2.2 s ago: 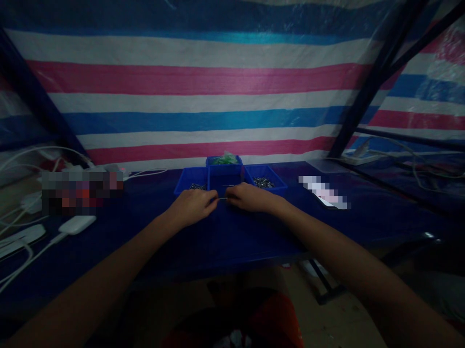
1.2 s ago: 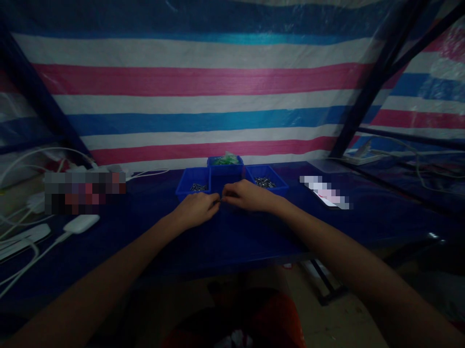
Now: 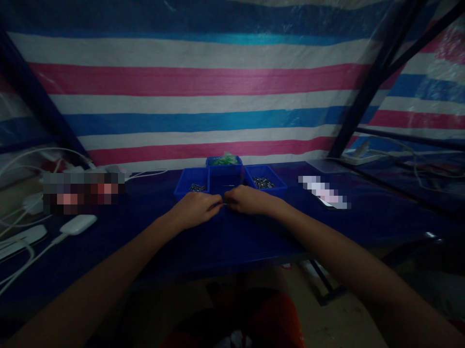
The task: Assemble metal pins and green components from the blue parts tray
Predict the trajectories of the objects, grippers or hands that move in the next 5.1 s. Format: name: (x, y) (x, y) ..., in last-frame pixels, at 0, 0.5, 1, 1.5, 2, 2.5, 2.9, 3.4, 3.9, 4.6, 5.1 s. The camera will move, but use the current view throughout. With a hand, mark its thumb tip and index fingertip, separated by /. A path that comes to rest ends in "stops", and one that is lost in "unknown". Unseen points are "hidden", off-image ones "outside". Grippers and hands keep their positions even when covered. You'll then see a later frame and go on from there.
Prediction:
thin metal pin: (224, 204) (220, 198) (217, 200) (222, 201) (223, 201) (221, 200) (219, 200) (209, 181) hidden hidden hidden
left hand: (220, 206)/(218, 208) (216, 203)/(214, 204) (217, 205)/(218, 207) (218, 206)/(216, 208) (219, 203)/(219, 204) (217, 203)/(217, 204) (218, 205)/(217, 207) (206, 188)/(206, 187) (196, 183)/(193, 185) (219, 207)/(218, 208) (221, 214)/(216, 216)
right hand: (232, 206)/(228, 206) (228, 201)/(225, 199) (222, 201)/(218, 200) (230, 201)/(224, 200) (231, 205)/(226, 204) (230, 203)/(227, 202) (224, 198)/(220, 198) (226, 196)/(219, 184) (226, 195)/(222, 193) (229, 204)/(224, 201) (229, 199)/(226, 198)

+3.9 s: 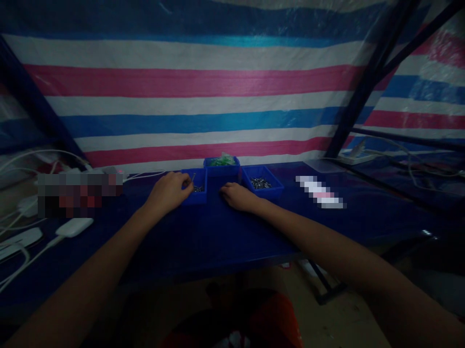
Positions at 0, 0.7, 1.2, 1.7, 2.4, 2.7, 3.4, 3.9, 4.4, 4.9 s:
left hand: (193, 184)/(190, 186) (216, 208)/(215, 209) (218, 214)/(213, 217) (218, 211)/(214, 211) (216, 204)/(214, 206) (217, 205)/(219, 204) (216, 208)/(214, 208) (215, 205)/(214, 208) (216, 205)/(217, 204) (216, 208)/(218, 206)
right hand: (224, 195)/(219, 194) (226, 205)/(221, 201) (226, 199)/(223, 199) (221, 197)/(217, 196) (229, 203)/(227, 207) (227, 207)/(225, 210) (226, 200)/(225, 201) (227, 201)/(229, 204) (225, 203)/(228, 208) (225, 209)/(224, 209)

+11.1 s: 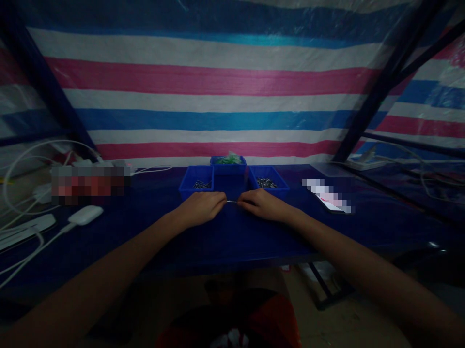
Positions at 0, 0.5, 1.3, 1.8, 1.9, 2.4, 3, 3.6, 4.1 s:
left hand: (226, 203)/(224, 206) (229, 206)/(233, 203) (226, 209)/(226, 209) (229, 210)/(228, 210) (228, 208)/(225, 209) (225, 206)/(223, 208) stops

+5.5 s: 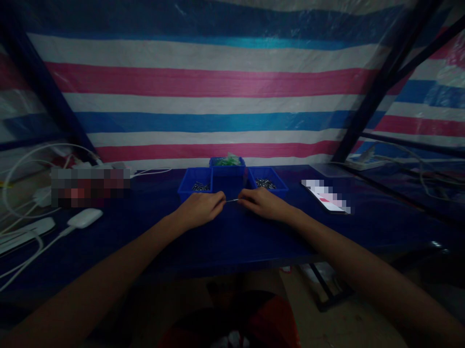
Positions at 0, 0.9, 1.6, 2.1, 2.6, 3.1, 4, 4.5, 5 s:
blue plastic parts tray: (267, 181) (267, 181) (267, 181) (267, 181) (268, 182) (264, 182) (264, 180) (258, 180) (253, 179)
pile of metal pins: (266, 184) (266, 184) (266, 184) (266, 184) (266, 184) (262, 183) (262, 181) (258, 181) (253, 182)
right hand: (240, 202)/(239, 204) (242, 202)/(238, 202) (264, 179)/(263, 180) (270, 175)/(268, 176) (276, 176)/(281, 182) (269, 177)/(271, 182) (271, 166)/(270, 168) (269, 166)/(266, 165) (261, 176)/(263, 163)

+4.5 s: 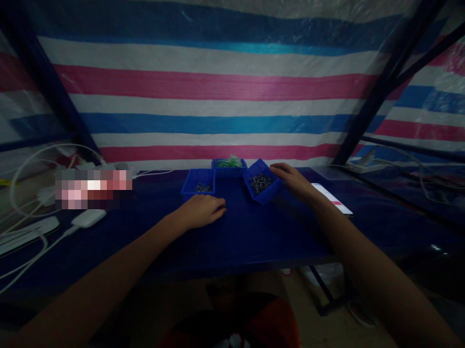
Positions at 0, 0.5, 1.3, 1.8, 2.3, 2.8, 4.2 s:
blue plastic parts tray: (262, 182) (257, 181) (254, 179) (253, 177) (249, 176) (247, 173) (249, 171)
pile of metal pins: (260, 183) (255, 184) (242, 193) (240, 193) (238, 193) (237, 194) (234, 196)
left hand: (225, 210)/(222, 211) (225, 211)/(221, 212) (238, 224)/(226, 218) (247, 260)/(254, 245) (247, 257)/(260, 234) (246, 249)/(256, 229) (247, 248)/(256, 229)
right hand: (271, 168)/(268, 167) (263, 178)/(265, 165) (254, 184)/(257, 171) (256, 187)/(256, 169) (254, 187)/(250, 171) (250, 189)/(246, 172) (253, 185)/(246, 171)

